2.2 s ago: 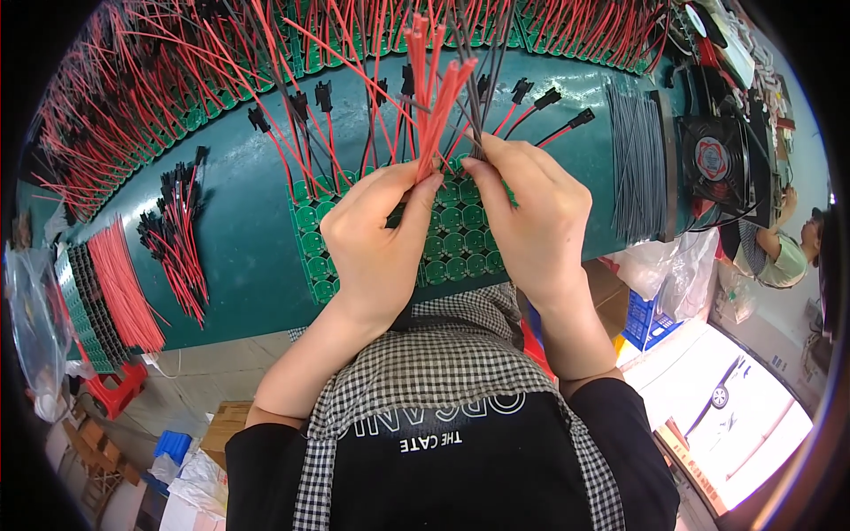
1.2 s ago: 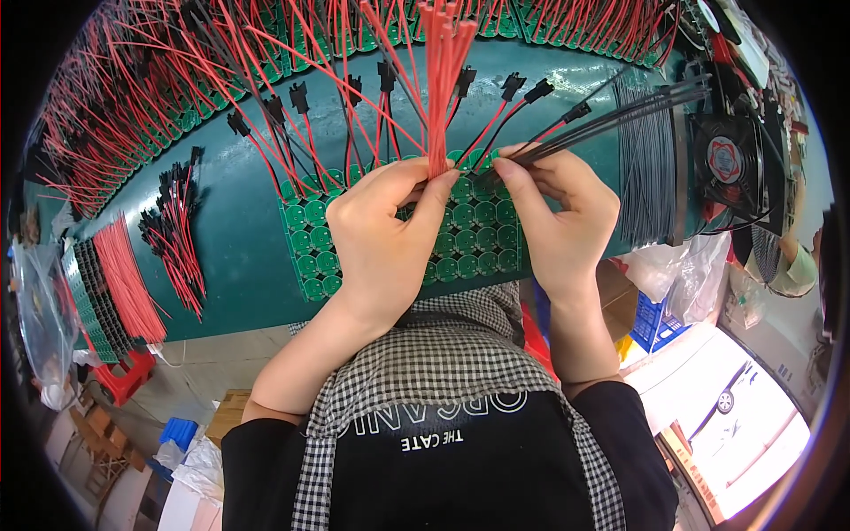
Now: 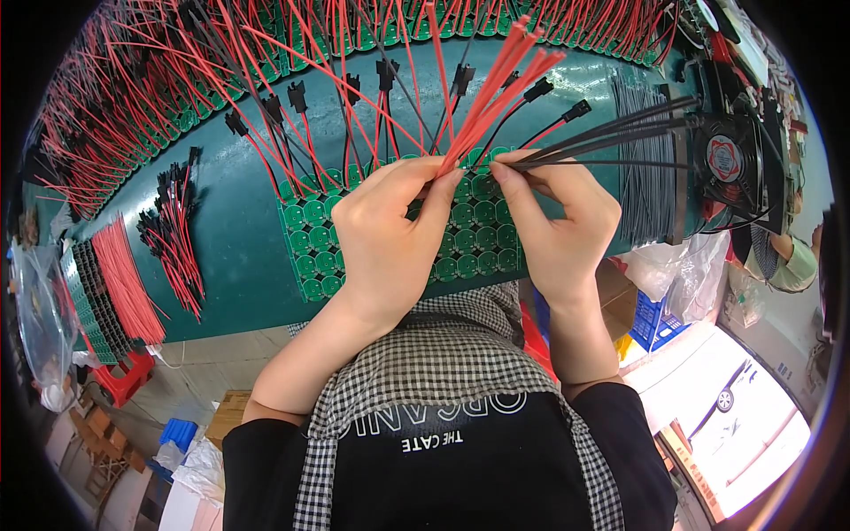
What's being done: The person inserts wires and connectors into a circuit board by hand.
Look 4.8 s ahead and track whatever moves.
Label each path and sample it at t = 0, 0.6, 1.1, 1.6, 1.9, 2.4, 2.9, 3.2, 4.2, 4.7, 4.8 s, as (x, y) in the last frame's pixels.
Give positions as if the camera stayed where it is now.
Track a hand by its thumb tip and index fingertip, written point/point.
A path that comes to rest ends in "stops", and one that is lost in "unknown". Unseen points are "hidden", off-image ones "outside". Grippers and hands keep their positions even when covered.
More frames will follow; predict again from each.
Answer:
bunch of red wires: (487, 104) (499, 101) (473, 73) (486, 64) (457, 63) (287, 111) (359, 55) (342, 111) (441, 120) (475, 113) (495, 102)
bunch of black wires: hidden (598, 124) (537, 84) (480, 84) (556, 80) (566, 88) (589, 133) (617, 135) (601, 125) stops
left hand: (453, 177)/(444, 162) (455, 173)/(447, 161) (458, 170)/(448, 145) (454, 168)/(450, 149) (449, 170)/(447, 148) (392, 169)/(387, 149) (424, 150)/(422, 134) (435, 163)/(431, 151) (472, 168)/(462, 162) stops

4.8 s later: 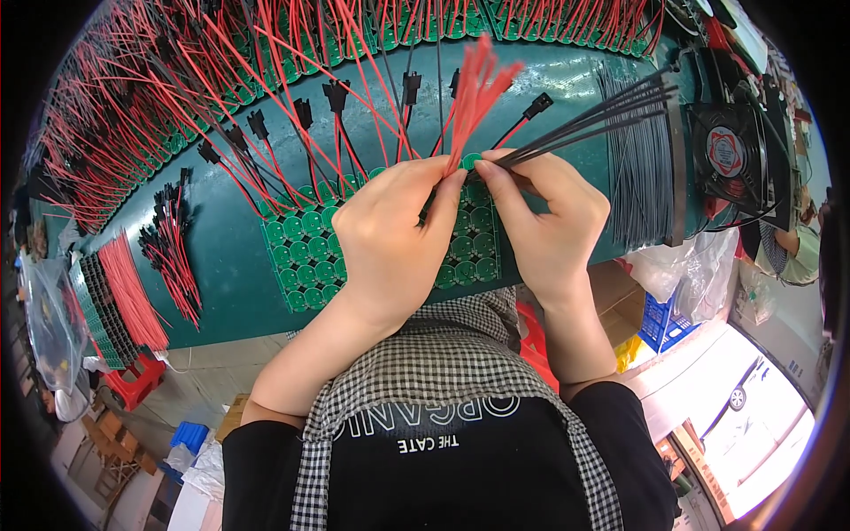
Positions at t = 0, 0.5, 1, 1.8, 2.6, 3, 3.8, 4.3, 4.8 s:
bunch of red wires: (471, 106) (471, 90) (448, 79) (409, 103) (430, 107) (469, 70) (465, 58) (351, 167) (384, 137)
bunch of black wires: (581, 124) (555, 118) (622, 170) (592, 110) (583, 103) (538, 106) (582, 193) (615, 127) (590, 143)
left hand: (455, 176)/(444, 166) (449, 173)/(445, 142) (448, 172)/(438, 126) (462, 175)/(453, 165) (466, 178)/(455, 164) (464, 172)/(455, 138) (470, 163)/(459, 144) (446, 192)/(444, 181) (460, 197)/(453, 184)

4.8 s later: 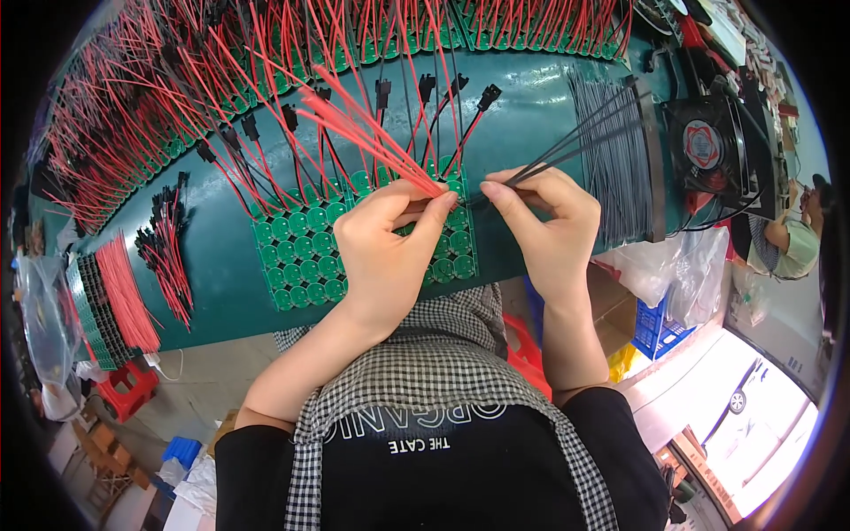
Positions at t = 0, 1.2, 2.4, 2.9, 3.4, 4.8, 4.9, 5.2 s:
bunch of red wires: (375, 143) (406, 127) (390, 120) (445, 105) (336, 121) (413, 103) (414, 103) (398, 103)
bunch of black wires: (568, 143) (493, 107) (554, 108) (569, 113) (528, 113) (444, 109) (442, 109) (456, 108)
left hand: (447, 200)/(439, 188) (449, 195)/(437, 187) (444, 190)/(435, 183) (449, 193)/(440, 182) (421, 196)/(414, 180) (429, 200)/(422, 175) (430, 199)/(423, 170) (423, 199)/(416, 163)
right hand: (492, 187)/(498, 184) (479, 190)/(481, 168) (495, 171)/(506, 165) (503, 177)/(512, 169) (469, 187)/(478, 180) (451, 186)/(459, 173) (450, 187)/(458, 173) (454, 186)/(465, 173)

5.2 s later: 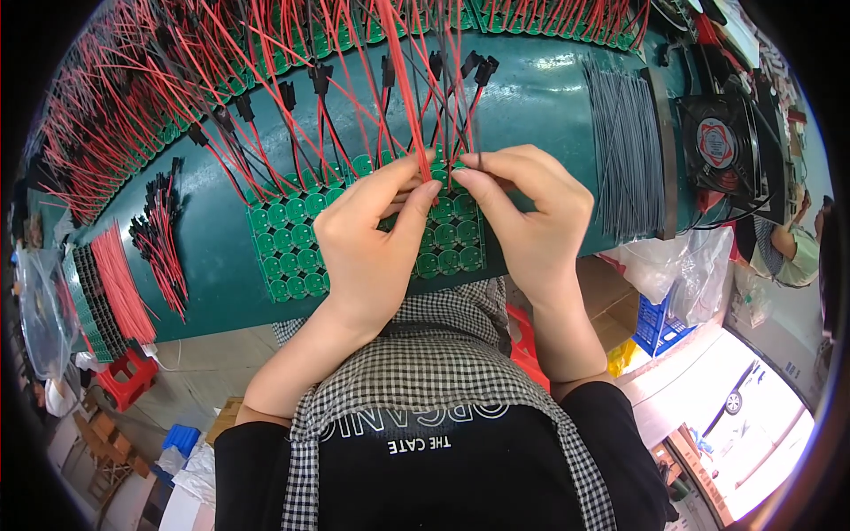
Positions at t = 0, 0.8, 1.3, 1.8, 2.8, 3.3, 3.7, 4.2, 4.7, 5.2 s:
bunch of red wires: (404, 86) (339, 116) (337, 125) (386, 97) (287, 149) (357, 99) (315, 109) (285, 116) (289, 125) (269, 155)
bunch of black wires: (465, 93) (533, 114) (543, 107) (472, 93) (499, 135) hidden hidden hidden hidden hidden
bunch of black wires: hidden hidden hidden hidden hidden hidden (626, 171) (633, 159) (653, 147) (627, 170)
left hand: (428, 187)/(421, 149) (414, 192)/(405, 185) (414, 192)/(405, 185) (415, 188)/(412, 168) (384, 201)/(379, 192) (391, 195)/(370, 143) (388, 195)/(349, 140) (360, 203)/(346, 183) (365, 208)/(354, 189) (368, 206)/(361, 194)
right hand: (462, 174)/(473, 160) (451, 180)/(466, 174) (450, 180)/(465, 174) (447, 176)/(459, 162) (425, 182)/(442, 177) (584, 142)/(604, 138) (619, 161)/(632, 175) (630, 164)/(631, 168) (627, 158)/(620, 151) (602, 170)/(602, 157)

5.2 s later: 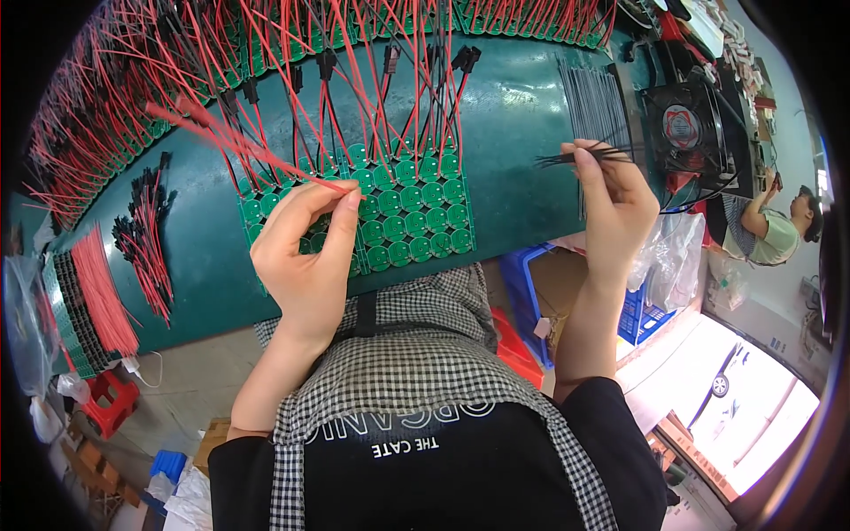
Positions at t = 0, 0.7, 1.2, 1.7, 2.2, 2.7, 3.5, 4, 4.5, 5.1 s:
bunch of red wires: (252, 149) (263, 134) (257, 158) (283, 135) (348, 124) (385, 96) (298, 127) (323, 112) (335, 100) hidden
bunch of black wires: (595, 154) (602, 165) (553, 176) (512, 145) (521, 150) (444, 87) (475, 127) (451, 107) (405, 90) (494, 114)
left hand: (349, 198)/(342, 186) (356, 199)/(350, 191) (360, 197)/(354, 189) (361, 196)/(357, 186) (369, 198)/(363, 187) (372, 189)/(369, 161) (336, 201)/(332, 191) (340, 201)/(334, 190) (341, 194)/(339, 164) (115, 278)/(105, 293)
right hand: (571, 155)/(571, 144) (558, 164)/(560, 160) (500, 187)/(507, 183) (403, 187)/(405, 176) (402, 184)/(410, 175) (397, 179)/(408, 171) (369, 189)/(381, 182) (368, 187)/(380, 180) (368, 185)/(378, 168) (413, 178)/(415, 179)

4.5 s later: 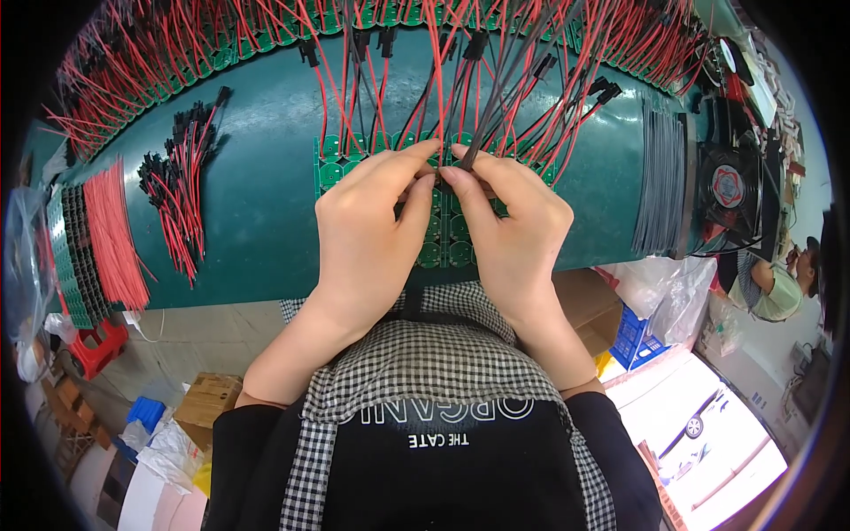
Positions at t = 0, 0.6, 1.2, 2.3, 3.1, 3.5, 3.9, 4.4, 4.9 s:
bunch of black wires: (511, 90) (594, 141) (598, 149) (599, 165) (539, 174) (564, 184) (565, 182) (532, 138) (551, 190)
bunch of red wires: hidden hidden (111, 246) (80, 263) (304, 101) (315, 132) (351, 105) (453, 79) (308, 109)
left hand: (424, 178)/(428, 147) (130, 225)/(116, 240) (115, 253)/(107, 252) (107, 251)/(104, 247) (394, 181)/(380, 173) (395, 183)/(378, 181) (403, 183)/(388, 178) (401, 176)/(395, 153) (382, 182)/(369, 170)
right hand: (452, 174)/(467, 161) (497, 178)/(498, 180) (500, 188)/(502, 187) (495, 192)/(502, 191) (456, 190)/(464, 183) (453, 186)/(456, 174) (452, 185)/(456, 177) (450, 181)/(459, 162) (429, 193)/(433, 178)

